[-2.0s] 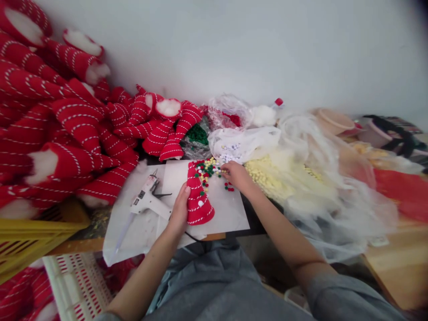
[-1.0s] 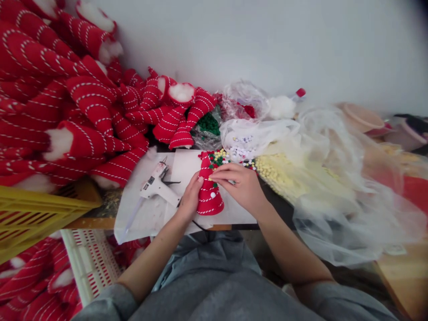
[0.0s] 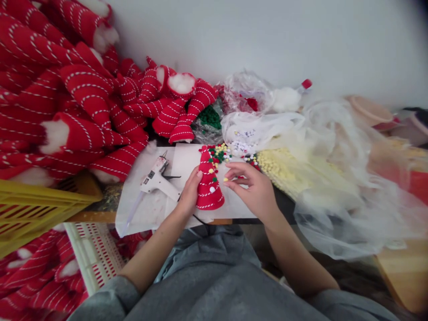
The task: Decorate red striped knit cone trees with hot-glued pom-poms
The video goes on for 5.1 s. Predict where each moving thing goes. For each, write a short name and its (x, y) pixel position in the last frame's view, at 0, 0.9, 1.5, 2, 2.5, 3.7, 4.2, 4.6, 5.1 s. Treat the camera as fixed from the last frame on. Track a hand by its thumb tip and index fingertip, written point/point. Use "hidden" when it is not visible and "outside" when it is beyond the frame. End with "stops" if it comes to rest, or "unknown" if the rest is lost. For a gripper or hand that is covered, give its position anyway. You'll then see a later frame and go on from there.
yellow pom-pom: (211, 170) (211, 171) (213, 173) (215, 172) (217, 173) (217, 171) (206, 167) (203, 167) (201, 168)
yellow pom-pom: (226, 179) (219, 185) (216, 186) (210, 197) (204, 198) hidden (199, 192) (195, 190) (193, 191)
right hand: (225, 179)/(224, 166) (223, 186)/(218, 181) (220, 188)/(214, 184) (214, 200)/(205, 193) (207, 199)/(198, 191) (216, 194)/(211, 193) (232, 197)/(225, 195) (223, 202)/(213, 193) (220, 195)/(212, 182)

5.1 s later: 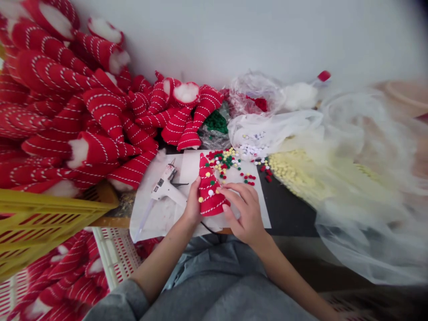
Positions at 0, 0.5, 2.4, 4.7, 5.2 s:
red striped knit cone tree: (133, 170) (133, 170) (133, 170) (196, 178) (197, 178)
white hot glue gun: (165, 187) (165, 187) (165, 187) (234, 226) (236, 226)
right hand: (227, 204)/(217, 190) (227, 205)/(217, 192) (245, 190)/(244, 183) (227, 231)/(225, 234) unknown

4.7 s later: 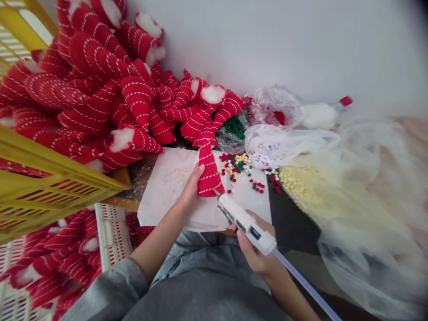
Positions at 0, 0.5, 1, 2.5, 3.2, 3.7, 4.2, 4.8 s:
white hot glue gun: (246, 225) (249, 225) (253, 225) (242, 219) (239, 220) (260, 210) (254, 205) (259, 207)
left hand: (206, 164)/(210, 161) (207, 163)/(210, 163) (203, 163)/(210, 166) (204, 166)/(211, 166) (206, 167)/(210, 166) (204, 164)/(212, 170) stops

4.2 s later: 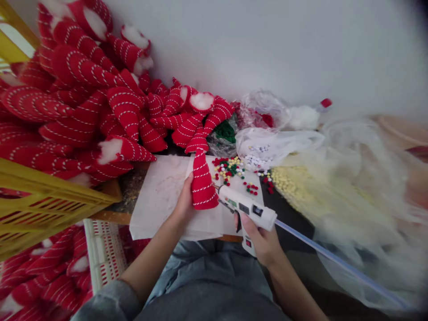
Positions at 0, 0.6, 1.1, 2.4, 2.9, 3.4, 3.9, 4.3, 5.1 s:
white hot glue gun: (247, 210) (254, 212) (242, 206) (227, 215) (226, 216) (230, 208) (232, 204) (229, 204) (228, 191)
right hand: (241, 214)/(234, 226) (243, 215)/(235, 221) (237, 208)/(233, 218) (234, 212)/(228, 209) (233, 214)/(227, 208) (239, 207)/(232, 213) (237, 203)/(232, 210) (236, 203)/(229, 205) (238, 190)/(231, 199)

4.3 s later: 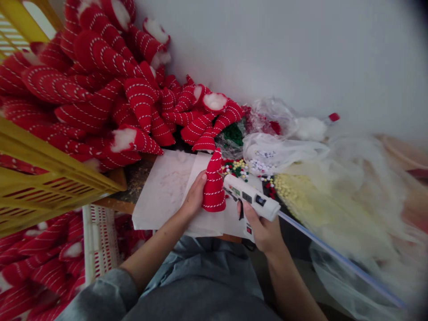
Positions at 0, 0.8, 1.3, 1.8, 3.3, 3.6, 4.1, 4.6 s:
red striped knit cone tree: (215, 185) (215, 186) (215, 187) (209, 184) hidden (209, 207) (232, 195) (236, 194)
white hot glue gun: (251, 199) (254, 185) (254, 186) (271, 196) (198, 182) stops
red pom-pom: hidden hidden hidden hidden hidden hidden (255, 188) (262, 205)
right hand: (242, 203)/(234, 205) (246, 190)/(237, 199) (245, 190)/(237, 200) (255, 201)/(251, 199) (196, 194)/(199, 185) (222, 189)/(222, 181) (256, 192)/(254, 190) (263, 207)/(264, 205)

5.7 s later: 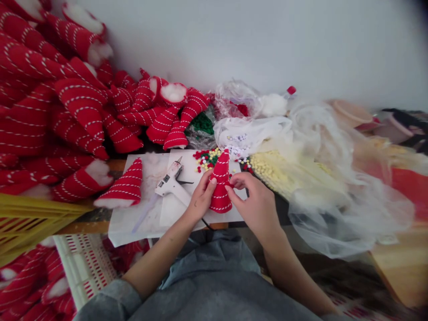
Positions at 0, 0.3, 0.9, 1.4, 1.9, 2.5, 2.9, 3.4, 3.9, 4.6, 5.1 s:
red striped knit cone tree: (221, 185) (221, 186) (218, 183) (217, 183) (212, 185) (204, 188) (209, 188) (214, 188) (214, 189) (210, 188) (210, 187)
green pom-pom: hidden hidden hidden hidden hidden (209, 165) (213, 156) (217, 157) (210, 156) (207, 157) (206, 156)
green pom-pom: hidden hidden hidden hidden hidden hidden hidden hidden hidden (221, 164) (219, 173)
left hand: (215, 177)/(218, 171) (217, 177)/(218, 170) (208, 173)/(211, 170) (208, 174)/(211, 170) (200, 170)/(206, 171) (193, 173)/(205, 174) (198, 171)/(206, 170) (202, 174)/(209, 170) (204, 175)/(211, 171) (200, 171)/(206, 174) (201, 170)/(207, 170)
right hand: (229, 184)/(229, 183) (226, 183)/(221, 184) (232, 203)/(233, 194) (227, 201)/(227, 196) (254, 173)/(252, 169) (214, 168)/(209, 165) (220, 160)/(212, 155) (220, 160)/(217, 157) (220, 159)/(207, 157) (222, 166)/(221, 151) (219, 176)/(218, 162)

